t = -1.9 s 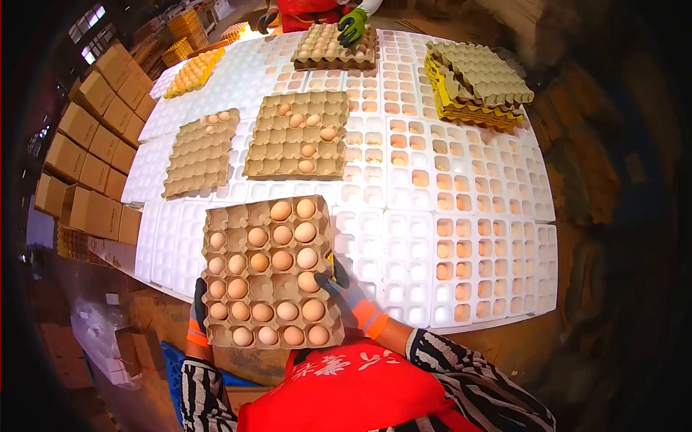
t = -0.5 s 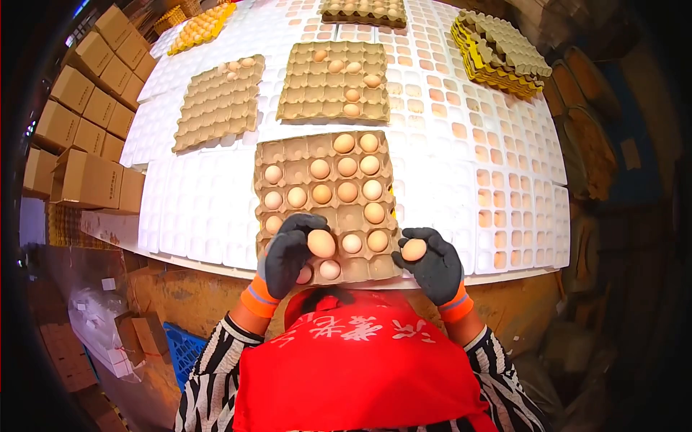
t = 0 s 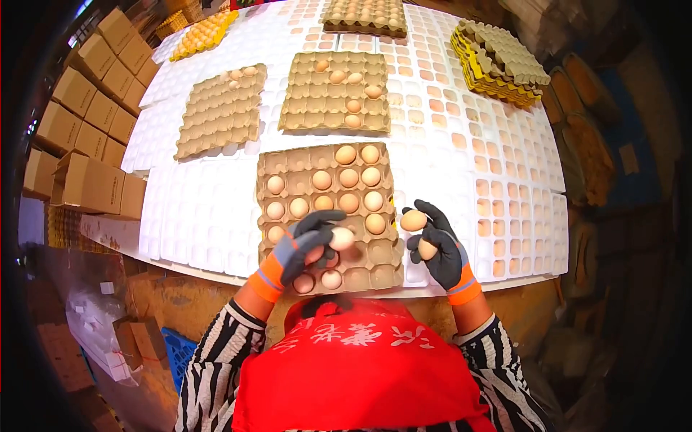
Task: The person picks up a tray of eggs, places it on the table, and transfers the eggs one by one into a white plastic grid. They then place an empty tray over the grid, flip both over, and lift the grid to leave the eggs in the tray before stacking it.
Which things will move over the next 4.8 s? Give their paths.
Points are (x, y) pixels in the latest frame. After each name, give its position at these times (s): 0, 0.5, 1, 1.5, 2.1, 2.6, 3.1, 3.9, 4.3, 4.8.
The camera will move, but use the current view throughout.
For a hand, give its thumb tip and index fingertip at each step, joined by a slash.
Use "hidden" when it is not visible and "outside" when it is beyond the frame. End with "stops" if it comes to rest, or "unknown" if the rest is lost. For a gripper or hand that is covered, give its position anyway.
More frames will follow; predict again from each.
handful of eggs: (330, 244) (352, 200) (445, 168) (460, 119) (461, 109) (444, 92) hidden hidden hidden hidden
handful of eggs: (418, 232) (376, 212) (472, 170) (495, 130) (489, 115) (490, 118) hidden hidden hidden hidden
handful of eggs: hidden hidden hidden hidden hidden hidden hidden (327, 223) (324, 206) (366, 170)
handful of eggs: hidden hidden hidden hidden hidden hidden hidden (375, 196) (389, 189) (378, 174)
left hand: (337, 241)/(344, 218) (350, 216)/(349, 196) (436, 164)/(438, 173) (460, 130)/(451, 119) (457, 117)/(456, 102) (441, 98)/(434, 87) (452, 129)/(451, 116) (325, 237)/(328, 208) (326, 217)/(332, 199) (368, 176)/(363, 177)
right hand: (416, 236)/(408, 213) (386, 225)/(382, 210) (479, 161)/(465, 159) (492, 130)/(493, 121) (483, 114)/(484, 103) (486, 117)/(486, 107) (484, 119)/(483, 109) (389, 213)/(378, 193) (397, 190)/(391, 177) (378, 185)/(371, 170)

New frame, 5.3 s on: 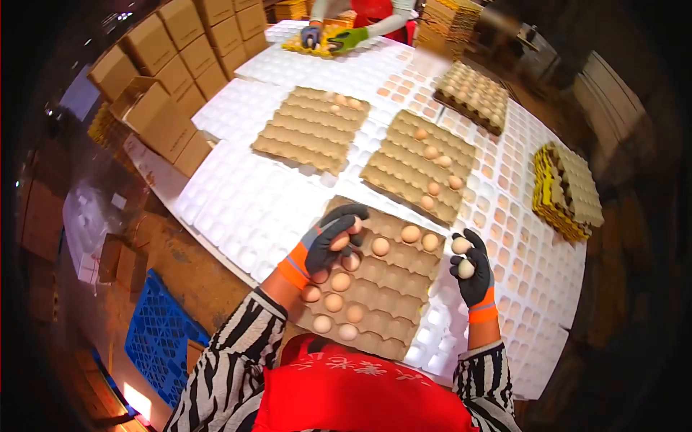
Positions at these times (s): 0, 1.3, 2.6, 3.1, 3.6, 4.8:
handful of eggs: (346, 233) (402, 302) (447, 344) (476, 288) hidden hidden
handful of eggs: (463, 257) (466, 304) (508, 341) (496, 296) hidden hidden
left hand: (358, 228)/(368, 217) (407, 316)/(410, 295) (456, 335)/(453, 343) (478, 297)/(477, 282) (474, 312)/(478, 293) (503, 291)/(504, 280)
right hand: (466, 250)/(461, 234) (478, 296)/(466, 292) (516, 335)/(504, 333) (500, 287)/(501, 275) (476, 312)/(479, 297) (476, 315)/(478, 301)

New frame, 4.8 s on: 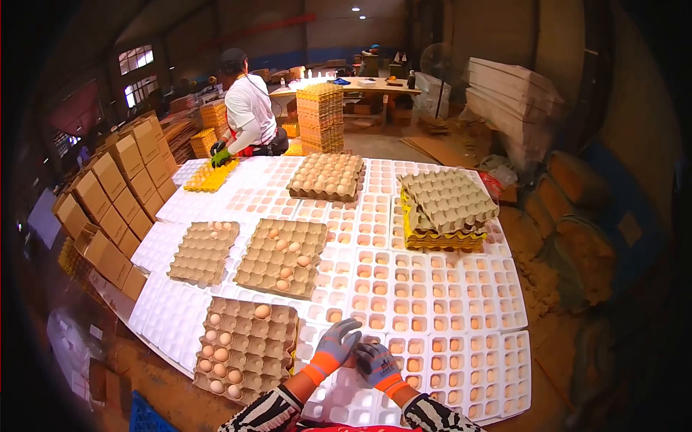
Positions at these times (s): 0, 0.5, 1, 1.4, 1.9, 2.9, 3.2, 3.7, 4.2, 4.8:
left hand: (357, 334)/(358, 324) (330, 368)/(334, 356) (337, 384)/(339, 369) (336, 390)/(339, 377) (312, 391)/(314, 375) (175, 386)/(174, 374) (180, 388)/(179, 375) (189, 391)/(184, 373) (211, 399)/(209, 380) (201, 382)/(205, 371)
right hand: (360, 364)/(355, 351) (360, 363)/(356, 351) (360, 362)/(356, 351) (358, 364)/(356, 351) (360, 363)/(355, 353) (285, 367)/(305, 350) (276, 369)/(298, 354) (284, 390)/(295, 376) (231, 400)/(227, 388) (230, 397)/(228, 385)

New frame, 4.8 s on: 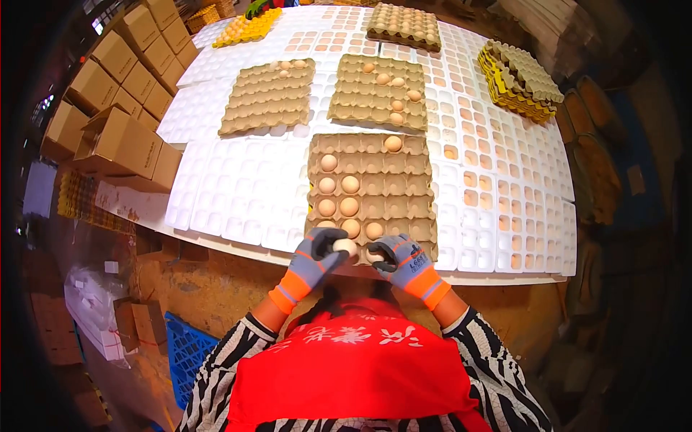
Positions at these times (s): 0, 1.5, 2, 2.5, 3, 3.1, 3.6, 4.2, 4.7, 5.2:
handful of eggs: (345, 248) (317, 221) (466, 264) (490, 254) (472, 258) stops
handful of eggs: (374, 255) (413, 221) (499, 264) (517, 248) (505, 240) hidden hidden hidden hidden hidden
brown egg: hidden (327, 206) (327, 206) (327, 206) (327, 206) (327, 206) (326, 207) (328, 208) (316, 172) (341, 177)
handful of eggs: (349, 185) (349, 185) (349, 185) (349, 185) (349, 185) (349, 185) (348, 184) (331, 159) (325, 161) (394, 145)
left hand: (342, 253)/(342, 236) (316, 225)/(319, 220) (473, 271)/(469, 258) (497, 245)/(502, 227) (486, 230)/(493, 206) (422, 220)/(425, 194) (323, 218)/(320, 191) (325, 213)/(325, 195) (307, 171)/(312, 161) (344, 190)/(341, 169)
right hand: (378, 262)/(373, 245) (427, 209)/(406, 204) (497, 266)/(502, 255) (514, 242)/(513, 230) (506, 223)/(507, 211) (486, 213)/(487, 196) (351, 188)/(345, 168) (330, 166)/(330, 156) (335, 165)/(333, 151) (401, 151)/(395, 133)

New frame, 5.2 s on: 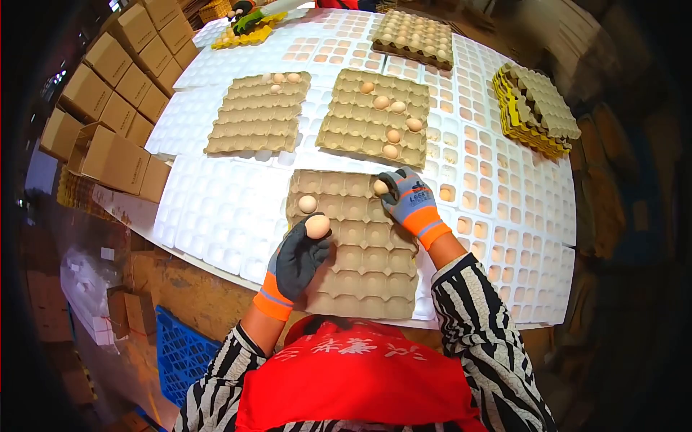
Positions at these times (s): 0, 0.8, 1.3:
brown egg: (317, 226) (448, 283) hidden
handful of eggs: (382, 187) (475, 282) hidden
left hand: (316, 246)/(316, 220) (452, 283)/(450, 272) (438, 296)/(443, 283)
right hand: (388, 197)/(384, 175) (480, 285)/(480, 272) (455, 292)/(454, 277)

